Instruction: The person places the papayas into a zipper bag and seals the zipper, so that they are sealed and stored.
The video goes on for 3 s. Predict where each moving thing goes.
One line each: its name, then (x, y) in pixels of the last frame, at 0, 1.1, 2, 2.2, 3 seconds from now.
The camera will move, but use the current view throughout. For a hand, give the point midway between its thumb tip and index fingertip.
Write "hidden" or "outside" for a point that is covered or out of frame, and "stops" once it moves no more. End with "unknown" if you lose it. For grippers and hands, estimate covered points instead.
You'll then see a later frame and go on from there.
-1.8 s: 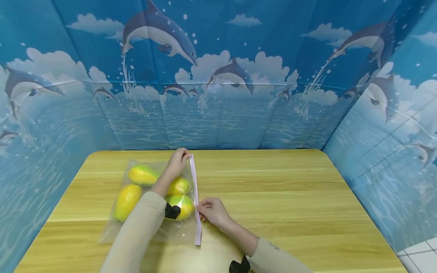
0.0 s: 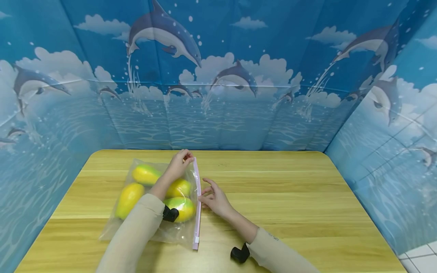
clear zipper bag of papayas: (157, 202) (157, 202) (171, 202) (185, 203) (224, 210)
left hand: (200, 159) (136, 182) (150, 191) (164, 193) (199, 200)
right hand: (207, 188) (204, 190) (217, 188) (230, 188) (267, 196)

